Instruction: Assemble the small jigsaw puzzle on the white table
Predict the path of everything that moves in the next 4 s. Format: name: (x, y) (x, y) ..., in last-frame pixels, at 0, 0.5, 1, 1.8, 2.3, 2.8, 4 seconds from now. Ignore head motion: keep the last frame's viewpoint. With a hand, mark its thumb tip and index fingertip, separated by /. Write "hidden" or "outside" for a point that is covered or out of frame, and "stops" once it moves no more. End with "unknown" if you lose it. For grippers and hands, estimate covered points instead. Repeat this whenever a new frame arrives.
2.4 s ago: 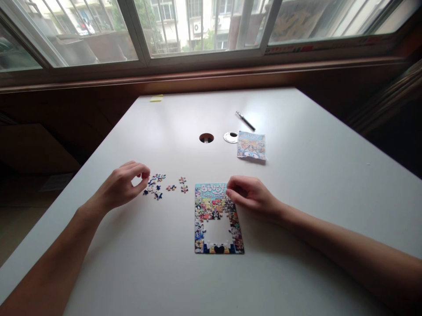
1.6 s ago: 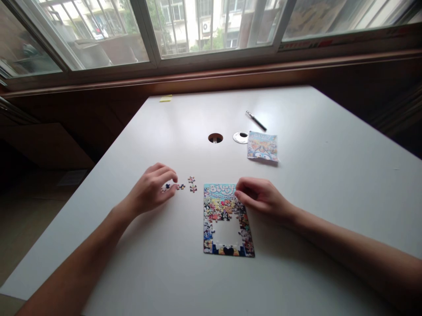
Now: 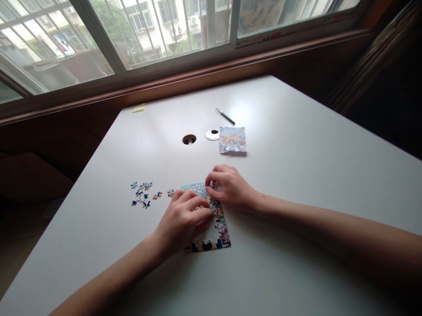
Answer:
small multicolored jigsaw piece: (185, 198) (197, 205) (210, 213) stops
left hand: (209, 215)/(212, 216) (207, 215)/(211, 216) (170, 192)/(176, 185) (146, 198)/(151, 193) (151, 199)/(155, 195) (153, 197)/(156, 198) (154, 203)/(161, 204)

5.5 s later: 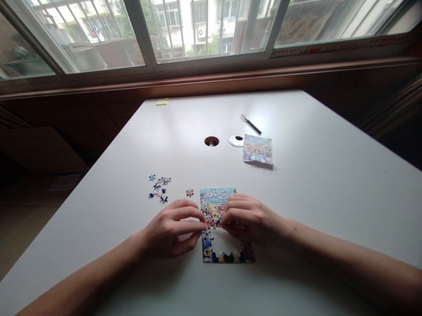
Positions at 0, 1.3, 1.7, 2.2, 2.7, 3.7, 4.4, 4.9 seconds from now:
small reddish patterned jigsaw piece: (190, 192) (190, 192) (190, 192) (190, 192) (190, 192) (190, 192) (188, 200) (191, 204)
left hand: (199, 230)/(210, 231) (199, 239)/(215, 234) (201, 241)/(218, 231) (199, 240)/(216, 233) (198, 238)/(210, 228) (181, 202)/(189, 194) (185, 201)/(188, 203) (187, 205)/(194, 203)
right hand: (226, 224)/(227, 229) (222, 230)/(225, 233) (224, 229)/(225, 233) (228, 231)/(220, 234) (233, 215)/(225, 219) (238, 191)/(241, 191) (237, 192)/(240, 191) (236, 196)/(234, 194)

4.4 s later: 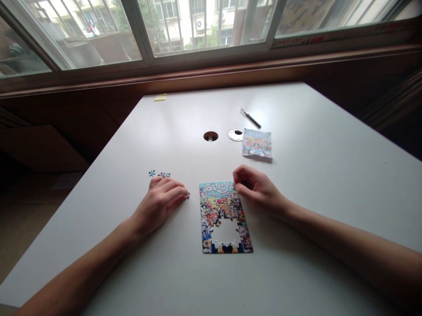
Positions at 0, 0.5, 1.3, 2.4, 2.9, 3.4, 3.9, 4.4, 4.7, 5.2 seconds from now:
small reddish patterned jigsaw piece: (187, 195) (191, 198) (226, 221) (224, 223) stops
left hand: (184, 196)/(187, 197) (186, 200)/(193, 197) (224, 223)/(227, 225) (211, 224)/(229, 223) (207, 214)/(221, 211) (207, 220)/(218, 213) (210, 241)/(214, 201) (209, 239)/(215, 203) (210, 240)/(215, 204) (146, 168)/(144, 168)
right hand: (235, 186)/(238, 184) (234, 190)/(232, 188) (234, 191)/(231, 189) (233, 191)/(230, 190) (233, 191)/(230, 190) (231, 210)/(225, 207) (231, 208)/(226, 200) (228, 209)/(226, 203) (228, 209)/(226, 204) (235, 181)/(236, 185)

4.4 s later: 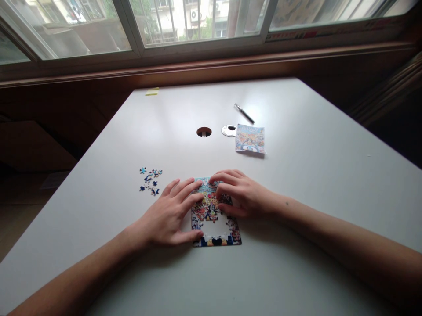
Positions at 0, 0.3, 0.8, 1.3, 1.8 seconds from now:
left hand: (202, 235)/(207, 199) (203, 236)/(207, 200) (136, 165)/(135, 165) (141, 172)/(145, 172) (140, 172)/(145, 173)
right hand: (221, 205)/(219, 199) (221, 205)/(219, 200) (227, 177)/(229, 181) stops

